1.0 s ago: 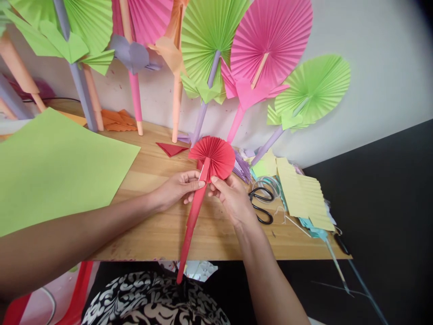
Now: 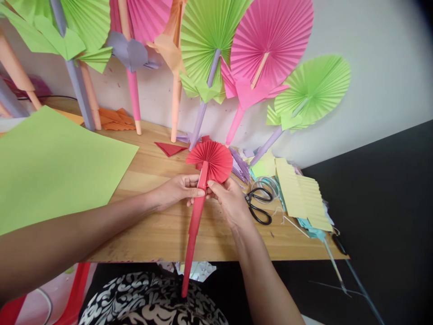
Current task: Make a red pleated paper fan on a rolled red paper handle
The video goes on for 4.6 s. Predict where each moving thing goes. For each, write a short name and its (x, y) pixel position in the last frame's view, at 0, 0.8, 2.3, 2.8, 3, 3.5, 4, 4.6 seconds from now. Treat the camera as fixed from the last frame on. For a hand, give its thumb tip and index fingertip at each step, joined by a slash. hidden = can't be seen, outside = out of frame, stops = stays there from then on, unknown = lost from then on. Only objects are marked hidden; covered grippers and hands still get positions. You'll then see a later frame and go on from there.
red pleated paper fan with rolled handle: (202, 186) (201, 185) (203, 185) (202, 184) (201, 184) (200, 179) (218, 185) (213, 186)
left hand: (209, 193)/(215, 188) (209, 192)/(213, 189) (209, 193)/(214, 188) (208, 191)/(212, 188) (208, 191)/(213, 187) (207, 187)/(210, 181) (196, 163)/(198, 172) (206, 181)/(196, 186)
right hand: (207, 181)/(209, 179) (203, 183)/(206, 179) (211, 174)/(212, 171) (208, 178)/(211, 171) (206, 181)/(211, 168) (205, 202)/(206, 185) (216, 207)/(213, 201) (212, 206)/(208, 200)

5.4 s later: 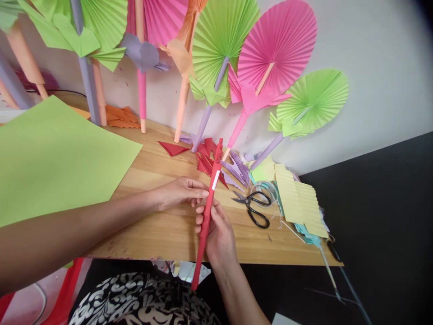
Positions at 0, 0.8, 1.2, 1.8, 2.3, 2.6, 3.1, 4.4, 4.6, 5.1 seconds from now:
small white tape backing strip: (215, 180) (212, 179) (213, 180) (213, 182) (214, 183) (215, 185) stops
left hand: (214, 195)/(211, 202) (214, 200)/(208, 198) (214, 200)/(206, 199) (214, 202)/(206, 199) (215, 203)/(206, 200) (216, 205)/(208, 203) stops
right hand: (211, 204)/(207, 202) (213, 192)/(210, 190) (216, 193)/(211, 194) (215, 192)/(211, 194) (219, 193)/(213, 194) (223, 187)/(220, 176) (220, 185)/(221, 181) (220, 179)/(220, 177) (220, 180)/(222, 174) (222, 181)/(225, 179)

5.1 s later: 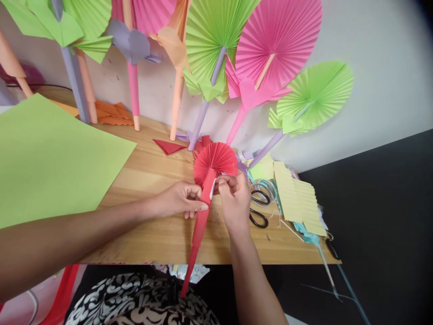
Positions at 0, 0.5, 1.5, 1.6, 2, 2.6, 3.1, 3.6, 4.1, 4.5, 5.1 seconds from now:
red pleated paper fan with rolled handle: (206, 190) (207, 190) (207, 174) (205, 174) stops
left hand: (212, 209)/(202, 207) (213, 206)/(202, 206) (209, 175)/(201, 182) (206, 176)/(199, 182) (207, 179)/(199, 180) (207, 182)/(199, 181) (204, 177)/(197, 182) (205, 180)/(199, 182) (203, 177)/(197, 189) (203, 178)/(198, 183) (205, 181)/(199, 183)
right hand: (219, 181)/(223, 179) (216, 180)/(220, 176) (225, 167)/(224, 163) (224, 168)/(223, 165) (221, 169)/(216, 172) (219, 171)/(217, 174) (220, 170)/(216, 172) (219, 171)/(218, 173) (220, 173)/(218, 176) (222, 170)/(217, 173) (221, 170)/(219, 173)

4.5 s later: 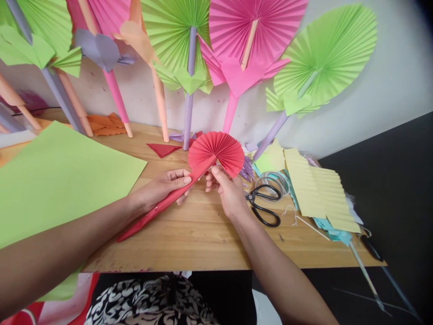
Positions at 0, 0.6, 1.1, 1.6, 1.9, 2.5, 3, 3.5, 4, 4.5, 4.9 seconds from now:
right hand: (212, 168)/(210, 171) (212, 168)/(212, 171) (211, 169)/(212, 171) (212, 170)/(214, 173) (209, 172)/(212, 175) (212, 167)/(212, 170) (206, 181)/(208, 185) (200, 280)/(192, 272) (243, 176)/(244, 191) (213, 178)/(215, 183) (205, 178)/(206, 183)

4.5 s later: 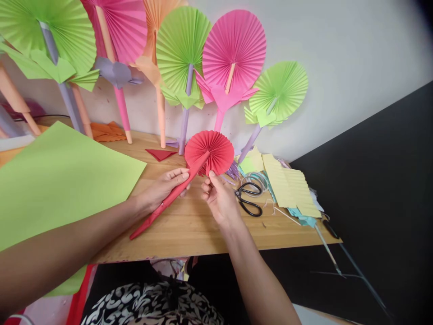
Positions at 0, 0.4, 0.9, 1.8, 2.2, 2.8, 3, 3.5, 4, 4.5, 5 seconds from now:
red pleated paper fan with rolled handle: (193, 172) (192, 172) (192, 173) (192, 172) (191, 174) (200, 176) (216, 170) (207, 196) (202, 201) (202, 202) (204, 195)
left hand: (193, 173)/(189, 182) (192, 173)/(188, 183) (192, 173)/(190, 180) (192, 171)/(191, 183) (190, 174)/(190, 187) (196, 185)/(189, 204) (193, 180)/(187, 196) (191, 179)/(190, 182) (197, 194)/(193, 196) (198, 193)/(190, 199) (190, 176)/(190, 176)
right hand: (209, 171)/(210, 177) (203, 172)/(203, 178) (201, 171)/(202, 179) (198, 169)/(199, 185) (196, 169)/(193, 178) (205, 166)/(200, 173) (214, 162)/(215, 168) (208, 197)/(210, 197) (199, 200)/(200, 201) (201, 203)/(202, 199) (206, 193)/(204, 195)

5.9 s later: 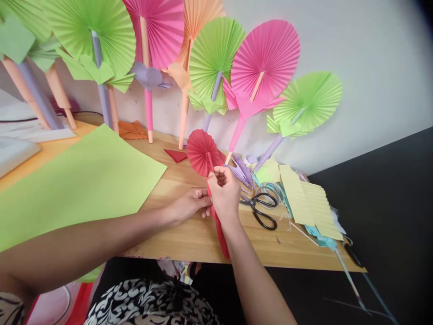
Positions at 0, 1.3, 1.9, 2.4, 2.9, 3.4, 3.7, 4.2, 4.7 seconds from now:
red pleated paper fan with rolled handle: (212, 181) (209, 179) (208, 181) (204, 180) (206, 175) (206, 174) (207, 174) (207, 174) (206, 178)
left hand: (221, 198)/(215, 206) (219, 198)/(209, 205) (217, 194)/(211, 200) (212, 182)/(206, 191) (211, 182)/(206, 188) (209, 178)/(209, 183) (203, 170)/(203, 174) (205, 174)/(203, 179) (210, 181)/(205, 182)
right hand: (211, 173)/(212, 171) (209, 168)/(208, 169) (208, 180)/(208, 178) (211, 210)/(212, 192) (211, 207)/(205, 202) (210, 207)/(204, 204) (210, 208)/(205, 207) (209, 208)/(204, 206) (225, 191)/(223, 187)

